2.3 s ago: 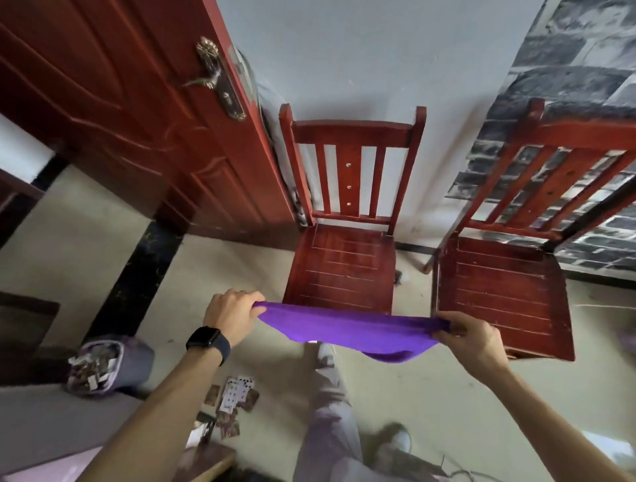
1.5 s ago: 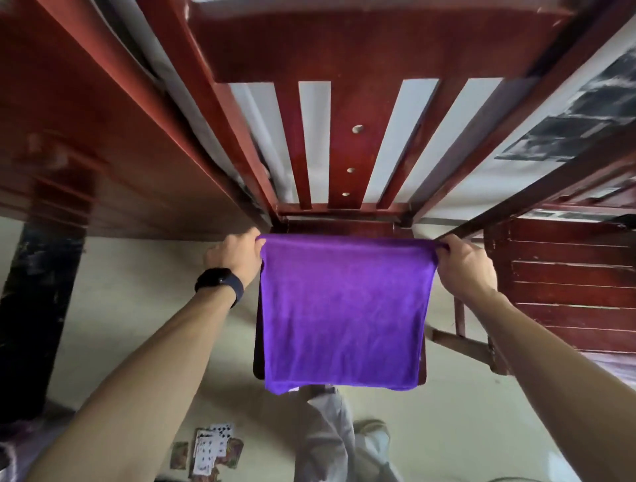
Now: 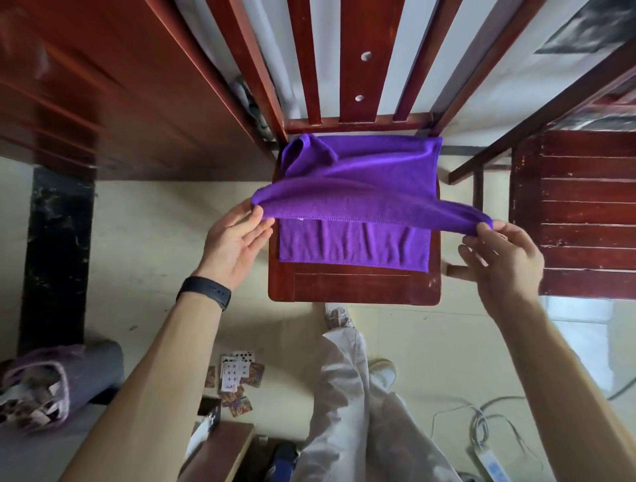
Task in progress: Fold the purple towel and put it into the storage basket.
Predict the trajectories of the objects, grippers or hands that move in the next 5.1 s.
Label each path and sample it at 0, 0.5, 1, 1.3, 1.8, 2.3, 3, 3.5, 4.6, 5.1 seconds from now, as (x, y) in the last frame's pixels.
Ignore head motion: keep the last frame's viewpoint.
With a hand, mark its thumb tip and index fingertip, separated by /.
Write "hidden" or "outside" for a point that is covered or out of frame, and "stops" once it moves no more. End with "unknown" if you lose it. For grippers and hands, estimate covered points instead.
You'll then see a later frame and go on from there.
purple towel: (358, 204) (358, 203) (359, 203) (362, 218) (397, 391) (390, 370) (372, 149) (357, 235) stops
left hand: (263, 212)/(264, 202) (289, 248)/(281, 248) (292, 252)/(286, 256) (272, 246)/(255, 245) (246, 328)/(237, 315) (180, 326)/(178, 325) (192, 131)/(179, 118) (249, 307)/(248, 301) (286, 193)/(281, 195) (290, 200)/(280, 188)
right hand: (476, 229)/(486, 230) (418, 264)/(427, 269) (421, 262)/(428, 264) (455, 264)/(457, 274) (594, 372)/(596, 352) (606, 404)/(617, 401) (601, 144)/(605, 132) (470, 315)/(469, 312) (432, 200)/(433, 200) (431, 209)/(444, 201)

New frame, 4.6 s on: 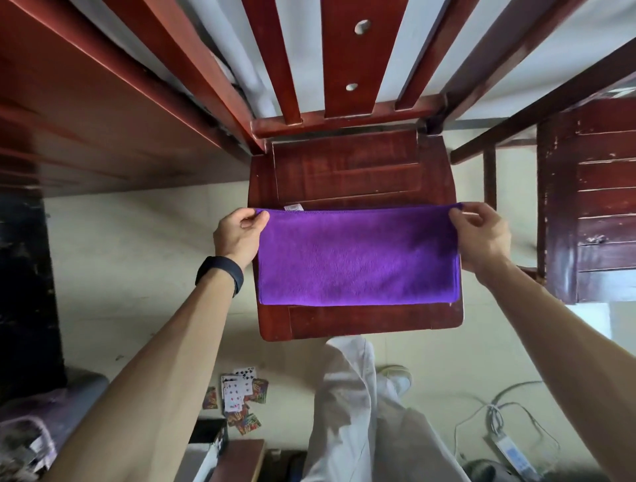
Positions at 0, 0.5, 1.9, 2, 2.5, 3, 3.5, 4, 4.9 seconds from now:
purple towel: (358, 255) (359, 255) (377, 241) (380, 246) (396, 336) (397, 285) (390, 266) (388, 264) (383, 265)
left hand: (267, 213)/(261, 214) (273, 223)/(258, 207) (348, 334)/(343, 340) (349, 338)/(349, 347) (340, 420)/(353, 409) (351, 275)/(347, 270) (348, 219)/(343, 218) (344, 220)/(330, 203) (344, 255)/(327, 248)
right hand: (452, 207)/(452, 205) (450, 217)/(464, 205) (429, 327)/(434, 320) (427, 330)/(434, 328) (457, 439)/(446, 428) (460, 288)/(450, 272) (444, 228)/(443, 222) (434, 237)/(448, 219) (418, 271)/(433, 261)

